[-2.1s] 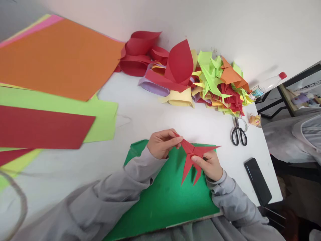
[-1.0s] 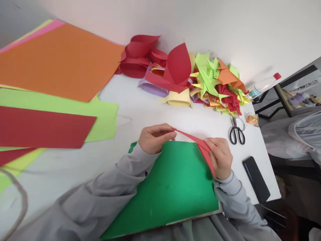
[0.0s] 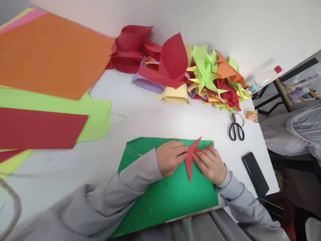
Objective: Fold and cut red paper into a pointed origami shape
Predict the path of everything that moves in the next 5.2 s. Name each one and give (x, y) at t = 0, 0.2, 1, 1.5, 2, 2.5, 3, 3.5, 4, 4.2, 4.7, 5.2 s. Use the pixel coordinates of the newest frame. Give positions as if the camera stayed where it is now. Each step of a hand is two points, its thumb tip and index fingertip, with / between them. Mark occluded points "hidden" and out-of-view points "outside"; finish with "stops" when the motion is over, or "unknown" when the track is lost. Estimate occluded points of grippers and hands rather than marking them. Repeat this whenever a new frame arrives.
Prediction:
red pointed origami figure: (191, 153) (191, 152) (193, 147) (192, 148) (191, 148) (191, 149) (194, 146) (195, 148) (196, 146) (197, 147) (190, 147) (191, 149)
left hand: (184, 157)/(189, 157) (187, 158)/(188, 156) (187, 148)/(184, 152) (185, 146)/(180, 151) (183, 143)/(179, 145) (179, 140)/(173, 142) (190, 153)/(194, 153) (194, 154)/(194, 155) (196, 152)/(194, 153) (196, 152)/(195, 152) (186, 149)/(189, 153) (186, 151)/(189, 156)
right hand: (199, 160)/(192, 156) (200, 159)/(192, 156) (193, 149)/(194, 151) (193, 147)/(196, 152) (193, 148)/(197, 152) (193, 148)/(198, 153) (193, 148)/(199, 154) (197, 159)/(196, 151) (201, 157)/(195, 153) (197, 158)/(194, 150) (191, 153)/(188, 152) (192, 157)/(189, 158)

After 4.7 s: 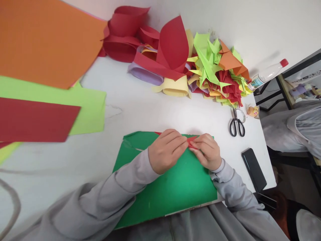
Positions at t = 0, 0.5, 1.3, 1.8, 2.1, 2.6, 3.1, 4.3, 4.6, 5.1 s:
red pointed origami figure: (191, 142) (191, 144) (189, 151) (188, 153) (188, 153) (189, 154) (193, 154) (191, 151) stops
left hand: (186, 145)/(189, 148) (186, 146)/(189, 151) (188, 152)/(188, 151) (186, 151)/(184, 157) (188, 152)/(186, 155) (186, 153)/(184, 157) (191, 158)/(188, 148) (189, 148)/(187, 147) (186, 145)/(184, 145) (181, 142)/(180, 142)
right hand: (191, 148)/(188, 147) (192, 152)/(189, 154) (193, 155)/(192, 157) (189, 156)/(188, 155) (191, 156)/(189, 157) (192, 157)/(189, 155) (201, 155)/(196, 155) (197, 154)/(193, 155) stops

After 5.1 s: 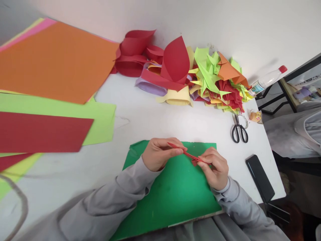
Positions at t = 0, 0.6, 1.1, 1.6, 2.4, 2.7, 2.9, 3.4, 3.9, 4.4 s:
red pointed origami figure: (193, 158) (192, 159) (193, 159) (192, 158) (193, 158) (193, 158) (195, 156) (196, 153) (197, 153) (199, 151)
left hand: (184, 151)/(183, 150) (183, 153)/(178, 149) (180, 153)/(175, 149) (178, 151)/(173, 148) (177, 149)/(172, 148) (171, 140)/(168, 143) (167, 135)/(166, 137) (179, 146)/(178, 141) (178, 147)/(178, 143) (176, 144)/(178, 146)
right hand: (200, 161)/(198, 163) (200, 162)/(197, 164) (199, 163)/(196, 164) (200, 162)/(197, 164) (199, 161)/(197, 164) (199, 160)/(197, 163) (202, 159)/(200, 161) (204, 158)/(201, 157) (204, 158)/(201, 156) (205, 156)/(203, 154)

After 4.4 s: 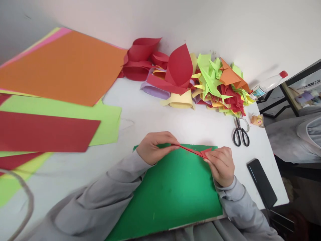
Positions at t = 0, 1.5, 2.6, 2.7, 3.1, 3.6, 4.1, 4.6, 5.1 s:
red pointed origami figure: (200, 154) (198, 156) (195, 160) (194, 161) (194, 161) (195, 165) (192, 169) stops
left hand: (178, 146)/(180, 148) (182, 149)/(182, 151) (188, 161)/(189, 159) (187, 158)/(188, 162) (188, 161)/(188, 161) (186, 161)/(192, 166) (189, 169)/(192, 171) (187, 171)/(190, 175) (190, 169)/(190, 172)
right hand: (206, 158)/(204, 156) (206, 158)/(204, 158) (202, 163)/(198, 161) (200, 164)/(196, 162) (200, 164)/(196, 162) (194, 169)/(195, 165) (194, 169)/(194, 171) (196, 171)/(194, 172) (198, 170)/(196, 171)

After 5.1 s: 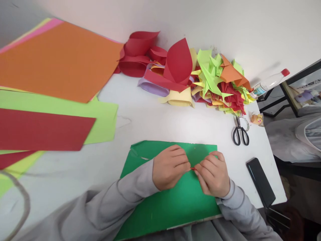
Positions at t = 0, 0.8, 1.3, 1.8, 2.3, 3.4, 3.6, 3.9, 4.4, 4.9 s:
red pointed origami figure: (193, 169) (191, 169) (192, 167) (193, 166) (195, 161) (194, 164) (193, 164) (195, 161) stops
left hand: (188, 168)/(189, 172) (191, 168)/(188, 171) (191, 169)/(183, 169) (191, 166)/(188, 167) (187, 161)/(186, 161) (190, 165)/(190, 163) (190, 162)/(189, 166) (187, 157)/(184, 161) (186, 156)/(182, 159) (186, 158)/(179, 160)
right hand: (197, 170)/(195, 170) (196, 170)/(194, 169) (198, 169)/(195, 168) (200, 168)/(197, 167) (203, 163)/(201, 163) (202, 165)/(199, 164) (201, 166)/(198, 165) (204, 163)/(202, 163) stops

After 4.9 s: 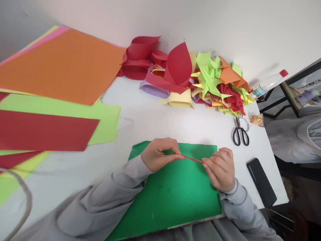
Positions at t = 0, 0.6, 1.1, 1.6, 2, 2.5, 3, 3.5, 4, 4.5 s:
red pointed origami figure: (196, 160) (196, 159) (196, 159) (199, 169) (192, 169) (188, 171) (188, 173) (187, 172) (185, 170) (186, 168)
left hand: (186, 157)/(179, 160) (184, 154)/(185, 155) (181, 152)/(181, 156) (188, 187)/(193, 164) (189, 157)/(179, 173) (194, 169)/(180, 176) (195, 172)/(183, 180) (194, 166)/(178, 177) (194, 164)/(178, 173) (192, 160)/(185, 177)
right hand: (206, 163)/(204, 163) (207, 162)/(204, 162) (206, 161)/(203, 161) (202, 166)/(197, 171) (191, 170)/(192, 170) (191, 172)/(194, 178) (194, 167)/(196, 182) (196, 166)/(195, 180) (194, 164)/(196, 179) (191, 167)/(193, 179)

